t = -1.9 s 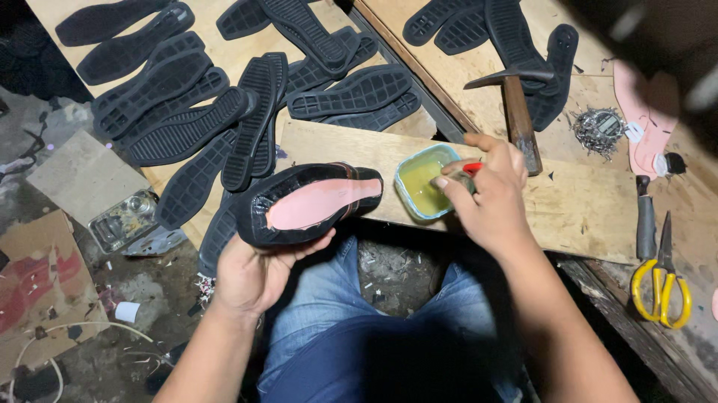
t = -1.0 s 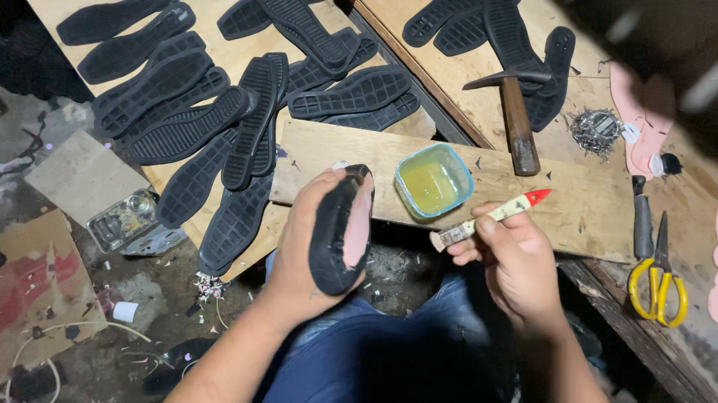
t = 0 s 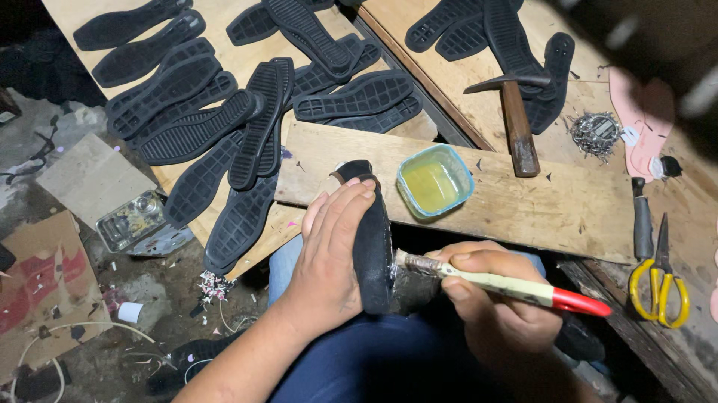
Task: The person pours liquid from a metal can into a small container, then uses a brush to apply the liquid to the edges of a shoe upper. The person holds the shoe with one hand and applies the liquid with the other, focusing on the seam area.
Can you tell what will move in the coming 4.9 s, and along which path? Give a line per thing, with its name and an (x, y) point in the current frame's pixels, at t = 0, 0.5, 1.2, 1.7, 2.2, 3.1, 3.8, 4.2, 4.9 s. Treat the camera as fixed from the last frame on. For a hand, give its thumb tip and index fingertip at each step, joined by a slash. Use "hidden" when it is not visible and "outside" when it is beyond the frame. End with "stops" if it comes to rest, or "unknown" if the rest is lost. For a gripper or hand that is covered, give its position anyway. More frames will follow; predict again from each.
black shoe upper with pink insole: (371, 237) (371, 237) (370, 245) (378, 253) (379, 257) (383, 263) (383, 263) (385, 263) (388, 268)
brush with red-tipped cream handle: (500, 284) (492, 308) (495, 327) (495, 326) (494, 335) (496, 330) (495, 333) (490, 328) (494, 322)
left hand: (379, 260)/(367, 191) (384, 260)/(367, 193) (364, 265)/(364, 193) (372, 276)/(371, 200) (392, 283)/(370, 203) (398, 293)/(376, 209) (395, 296)/(383, 218) (397, 294)/(386, 222) (396, 301)/(391, 227)
right hand: (451, 283)/(465, 264) (441, 300)/(456, 280) (441, 314)/(456, 291) (443, 310)/(457, 290) (443, 320)/(455, 296) (447, 311)/(457, 288) (443, 314)/(455, 296) (441, 309)/(451, 291) (447, 301)/(460, 286)

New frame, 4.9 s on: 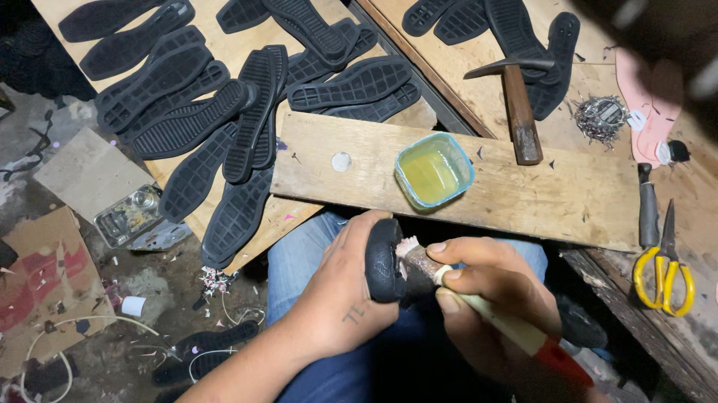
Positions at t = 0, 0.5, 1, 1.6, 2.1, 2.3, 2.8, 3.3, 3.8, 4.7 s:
black shoe upper with pink insole: (385, 260) (385, 259) (386, 261) (381, 256) (383, 258) (382, 257) (378, 254) (375, 254) (373, 252) (354, 236)
brush with red-tipped cream handle: (494, 315) (494, 317) (492, 317) (486, 331) (483, 321) (480, 322) (472, 320) (474, 316) (465, 314) (451, 157)
left hand: (393, 293)/(387, 218) (392, 290)/(388, 216) (394, 295)/(388, 218) (393, 296)/(391, 231) (396, 298)/(394, 231) (396, 296)/(395, 231) (394, 298)/(392, 234) (396, 297)/(388, 233) (395, 298)/(387, 234) (348, 246)/(346, 193)
right hand: (444, 294)/(457, 277) (443, 296)/(452, 279) (445, 295)/(453, 278) (435, 308)/(447, 296) (433, 298)/(446, 285) (431, 300)/(442, 287) (427, 302)/(436, 291) (430, 299)/(438, 285) (424, 299)/(429, 282) (433, 168)/(442, 156)

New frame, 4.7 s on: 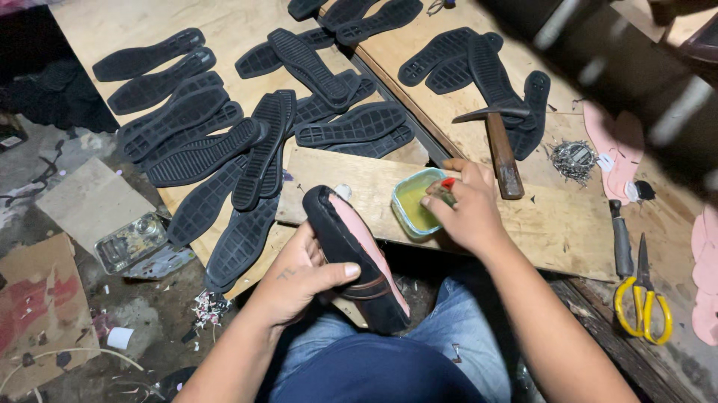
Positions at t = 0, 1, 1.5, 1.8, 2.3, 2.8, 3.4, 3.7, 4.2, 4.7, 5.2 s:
black shoe upper with pink insole: (356, 260) (374, 264) (379, 257) (379, 253) (374, 250) (374, 254) (376, 257) (375, 258) (376, 259) (377, 263) (378, 266)
brush with red-tipped cream handle: (442, 191) (494, 183) (482, 180) (488, 171) (476, 184) (458, 193) (461, 205) (453, 208) (455, 207) (450, 217) (459, 209)
left hand: (351, 268)/(349, 221) (366, 242)/(372, 182) (381, 251)/(375, 180) (384, 257)/(372, 179) (383, 259)/(370, 179) (382, 244)/(367, 177) (378, 240)/(366, 174) (376, 237)/(366, 171) (379, 237)/(370, 173) (376, 231)/(371, 174) (378, 235)/(375, 178)
right hand: (426, 201)/(434, 190) (479, 189)/(468, 181) (446, 187)/(443, 169) (454, 178)/(449, 165) (440, 191)/(438, 172) (426, 200)/(428, 179) (426, 211)/(430, 189) (419, 211)/(422, 192) (420, 208)/(424, 188) (416, 219)/(420, 199) (425, 212)/(429, 193)

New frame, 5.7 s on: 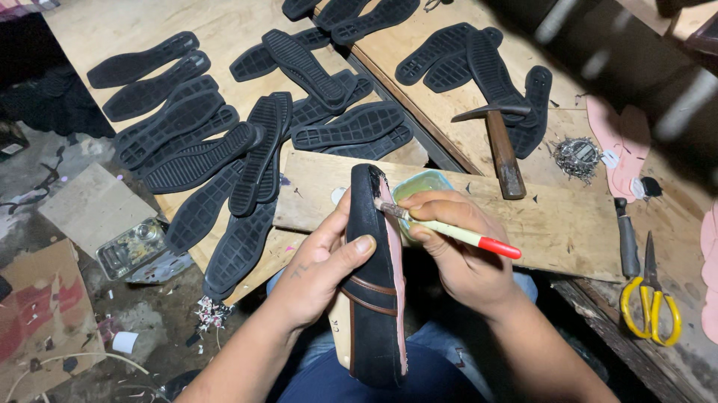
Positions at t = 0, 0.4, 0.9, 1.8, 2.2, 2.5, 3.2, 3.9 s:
black shoe upper with pink insole: (375, 275) (372, 279) (362, 284) (379, 286) (377, 287) stops
brush with red-tipped cream handle: (449, 229) (449, 243) (440, 191) (507, 194) (489, 217) (494, 209) (484, 225) (476, 240)
left hand: (370, 241)/(372, 185) (362, 243)/(365, 195) (330, 299)/(363, 236) (366, 278)/(379, 220) (373, 285)/(376, 227) (378, 294)/(377, 226) (377, 286)/(371, 225) (368, 280)/(365, 223)
right hand: (413, 230)/(417, 213) (418, 248)/(420, 231) (425, 204)/(433, 194) (485, 201)/(479, 188) (459, 224)/(454, 215) (460, 213)/(458, 197) (453, 229)/(453, 211) (445, 245)/(444, 227)

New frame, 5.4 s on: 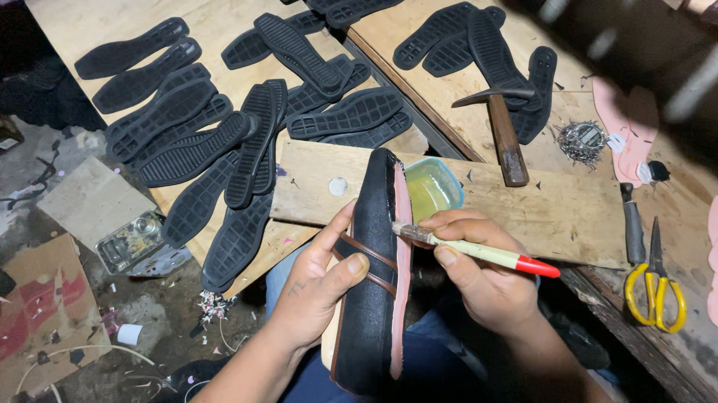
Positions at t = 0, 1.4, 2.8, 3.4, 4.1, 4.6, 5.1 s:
black shoe upper with pink insole: (371, 272) (369, 263) (373, 262) (375, 263) (356, 258) (352, 250) (374, 261)
brush with red-tipped cream handle: (476, 250) (473, 266) (476, 279) (475, 288) (442, 186) (485, 202) (472, 240)
left hand: (363, 261)/(362, 207) (361, 253)/(358, 200) (363, 259)/(361, 202) (362, 255)/(364, 200) (327, 255)/(347, 213) (333, 242)/(348, 206) (357, 250)/(372, 213)
right hand: (445, 254)/(442, 237) (440, 267)/(438, 252) (437, 270)/(442, 254) (438, 282)/(438, 266) (428, 199)/(437, 188) (463, 211)/(461, 203) (449, 260)/(443, 240)

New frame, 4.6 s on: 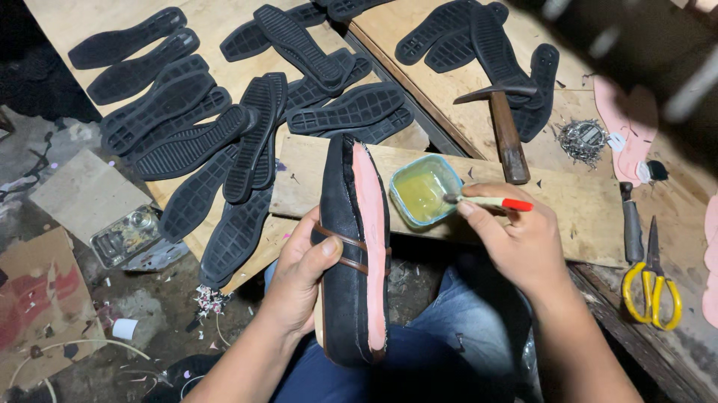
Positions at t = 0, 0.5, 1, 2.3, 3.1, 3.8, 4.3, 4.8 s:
black shoe upper with pink insole: (353, 249) (375, 260) (371, 259) (365, 254) (366, 251) stops
brush with red-tipped cream handle: (487, 201) (474, 240) (478, 271) (467, 272) (466, 273) (461, 266) (464, 278) (442, 302)
left hand: (335, 241)/(349, 204) (359, 249)/(373, 212) (362, 256)/(369, 213) (361, 248)/(359, 211) (356, 238)/(358, 210) (360, 241)/(350, 203) (359, 240)/(351, 205) (352, 234)/(349, 206)
right hand: (464, 210)/(463, 202) (451, 260)/(445, 239) (435, 280)/(438, 260) (424, 281)/(429, 264) (423, 282)/(429, 264) (422, 284)/(424, 267) (421, 283)/(432, 261) (404, 300)/(415, 272)

